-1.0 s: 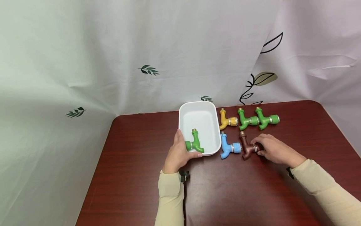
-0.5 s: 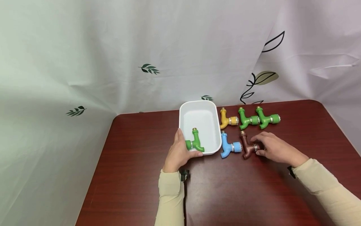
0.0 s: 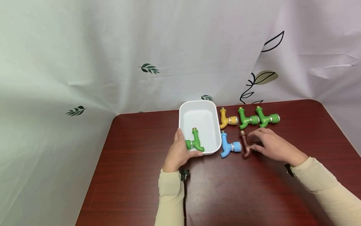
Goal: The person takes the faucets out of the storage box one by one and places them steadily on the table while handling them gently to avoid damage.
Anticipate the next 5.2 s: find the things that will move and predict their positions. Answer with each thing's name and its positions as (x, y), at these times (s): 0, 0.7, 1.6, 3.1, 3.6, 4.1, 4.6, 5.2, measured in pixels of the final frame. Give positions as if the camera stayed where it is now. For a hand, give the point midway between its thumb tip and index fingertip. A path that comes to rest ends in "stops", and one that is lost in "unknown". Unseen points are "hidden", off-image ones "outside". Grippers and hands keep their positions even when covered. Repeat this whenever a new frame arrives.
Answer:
green plastic faucet: (196, 143) (196, 143) (196, 143) (195, 143) (194, 142) (194, 142) (196, 139) (204, 138)
right hand: (249, 143) (233, 141) (205, 141) (188, 143) (187, 145) (186, 145) (189, 138) (198, 134)

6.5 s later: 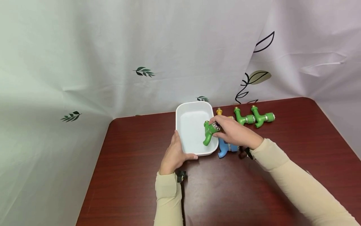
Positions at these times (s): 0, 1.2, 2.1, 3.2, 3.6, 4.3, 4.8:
green plastic faucet: (210, 131) (224, 131) (243, 130) (264, 136) (270, 138) (271, 143) (270, 144)
right hand: (210, 131) (229, 133) (251, 134) (273, 138) (278, 140) (282, 146) (280, 147)

